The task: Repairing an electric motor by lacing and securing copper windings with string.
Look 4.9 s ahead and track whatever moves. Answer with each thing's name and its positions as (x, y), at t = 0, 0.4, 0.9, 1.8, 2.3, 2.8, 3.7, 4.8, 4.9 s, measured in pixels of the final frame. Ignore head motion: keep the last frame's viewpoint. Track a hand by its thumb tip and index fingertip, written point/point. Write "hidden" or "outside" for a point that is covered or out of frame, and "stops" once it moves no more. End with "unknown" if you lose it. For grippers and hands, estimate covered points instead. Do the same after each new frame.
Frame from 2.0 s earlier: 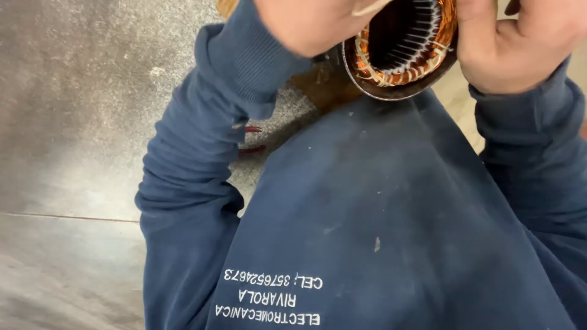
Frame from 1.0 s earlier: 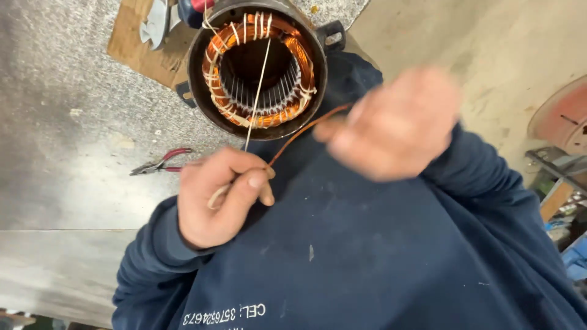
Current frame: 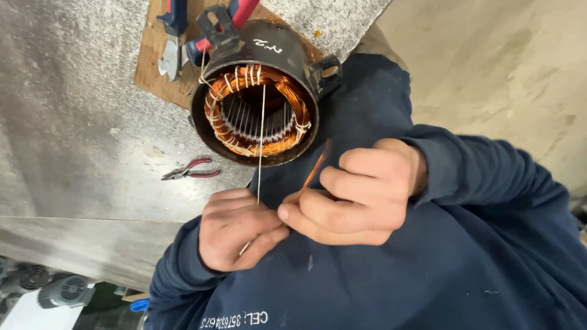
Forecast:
copper wire lacing needle: (314, 174) (405, 215) (338, 145) (290, 117) (291, 113) (300, 116) (301, 113) (306, 117) (305, 116)
white lacing string: (260, 179) (262, 203) (246, 210) (229, 202) (228, 200) (228, 198) (235, 194) stops
left hand: (282, 233)/(276, 222) (240, 185)/(241, 178) (227, 168)/(248, 168) (231, 156)/(248, 167) (230, 156)/(244, 167) stops
right hand: (297, 191)/(288, 210) (365, 201)/(396, 213) (331, 140)/(337, 155) (292, 130)/(295, 142) (292, 131)/(299, 140) (301, 126)/(305, 133) (307, 119)/(315, 123) (315, 118)/(325, 130) (315, 118)/(324, 133)

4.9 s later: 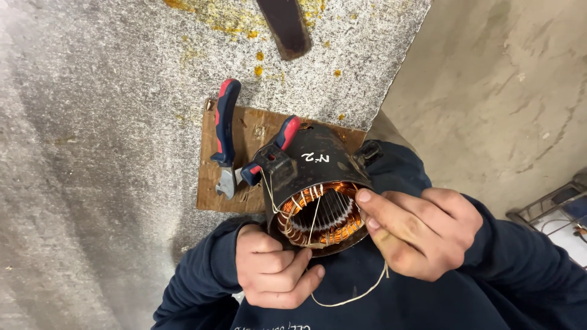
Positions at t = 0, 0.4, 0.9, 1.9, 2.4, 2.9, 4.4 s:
copper wire lacing needle: (363, 211) (351, 214) (346, 213) (392, 282) (361, 302) (355, 255) (326, 209)
white lacing string: (323, 304) (320, 310) (320, 309) outside outside outside (323, 286)
left hand: (306, 261)/(319, 271) (307, 261)/(319, 271) (307, 262)/(318, 271) (319, 309)/(305, 281) (345, 273)/(327, 268) (371, 310)/(352, 286) (302, 244)/(300, 241)
right hand: (372, 209)/(389, 224) (364, 225)/(384, 235) (362, 217)/(381, 228) (396, 277)/(434, 320) (372, 310)/outside (372, 262)/(369, 284) (339, 242)/(324, 240)

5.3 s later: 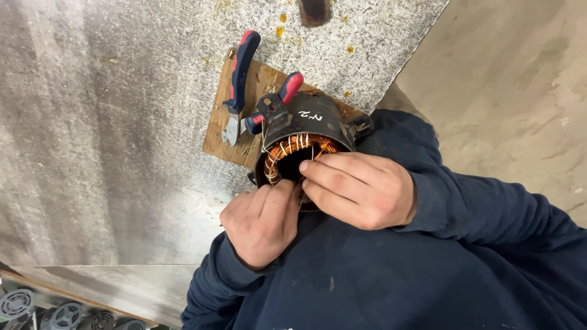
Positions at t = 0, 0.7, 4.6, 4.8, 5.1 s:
copper wire lacing needle: (314, 160) (324, 164) (327, 153) (325, 150) (312, 145)
white lacing string: (300, 197) (309, 168) (320, 204) (320, 205) (306, 144)
left hand: (293, 189)/(289, 181) (313, 194)/(306, 191) (315, 221)/(293, 223) (330, 266)/(330, 246) (311, 171)/(308, 166)
right hand: (324, 190)/(309, 179) (336, 194)/(323, 181) (329, 150)/(326, 140) (328, 148)/(327, 142) (330, 144)/(338, 142)

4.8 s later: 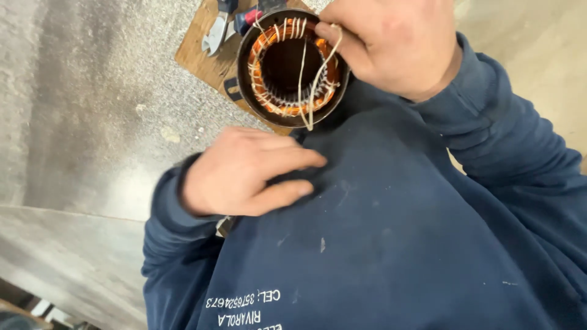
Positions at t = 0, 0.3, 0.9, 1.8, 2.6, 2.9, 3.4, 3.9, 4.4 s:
copper wire lacing needle: (332, 27) (320, 14) (323, 13) (323, 3) (331, 15) (319, 15) (317, 11) (304, 44) (318, 30)
white lacing string: (312, 96) (316, 1) (276, 0) outside (285, 15) (261, 7) (274, 11) (252, 23) (252, 23)
left hand: (308, 176)/(311, 154) (307, 65)/(309, 44) (301, 58)/(308, 32) (300, 55)/(307, 34) (293, 60)/(300, 33) (296, 66)/(300, 36) (286, 66)/(280, 46) (302, 71)/(287, 46) (289, 65)/(305, 54)
right hand: (334, 30)/(335, 21) (338, 23)/(348, 18) (330, 17)/(350, 5) (329, 10)/(347, 3) (352, 6)/outside (341, 11)/(336, 5) (344, 8)/(338, 4) (329, 100)/(336, 97) (358, 88)/(353, 73)

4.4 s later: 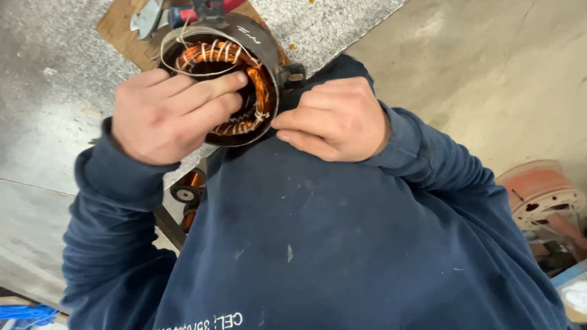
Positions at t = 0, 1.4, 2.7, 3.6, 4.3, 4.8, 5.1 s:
copper wire lacing needle: (246, 77) (236, 83) (170, 126) (156, 206) (161, 237) (222, 224) (222, 217)
white lacing string: (170, 57) (170, 57) (216, 94) (204, 128) (222, 112) (296, 155) (270, 151)
left hand: (214, 102)/(231, 97) (214, 97)/(221, 98) (161, 128)/(160, 124) (143, 273)/(149, 261) (147, 305)/(146, 291) (179, 285)/(186, 283) (172, 254)/(168, 254)
right hand: (284, 134)/(279, 122) (276, 134)/(271, 123) (267, 148)/(264, 138) (260, 56)/(259, 46) (213, 180)/(201, 165) (308, 170)/(313, 143) (291, 178)/(284, 162)

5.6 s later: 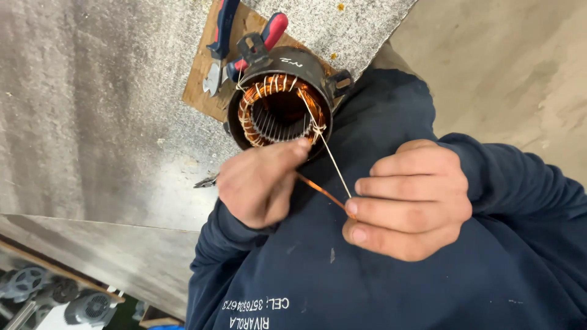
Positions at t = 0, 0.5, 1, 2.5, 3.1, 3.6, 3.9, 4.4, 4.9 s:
copper wire lacing needle: (321, 191) (360, 175) (400, 154) (285, 126) (282, 110) (282, 109) (285, 107) (290, 116) (298, 116)
white lacing string: (332, 160) (342, 182) (287, 126) (257, 178) (258, 172) (258, 170) (257, 172) (265, 176) (249, 121)
left hand: (293, 167)/(297, 158) (304, 156)/(303, 126) (267, 129)/(267, 122) (256, 180)/(231, 178) (255, 176)/(234, 174) (254, 175)/(231, 172) (255, 174)/(229, 173) (269, 187)/(238, 180) (284, 197)/(259, 186)
right hand: (346, 214)/(354, 223) (352, 223)/(369, 236) (364, 157)/(361, 179) (284, 151)/(273, 166) (284, 136)/(270, 145) (286, 134)/(274, 138) (282, 136)/(276, 137) (298, 135)/(284, 134) (301, 125)/(296, 135)

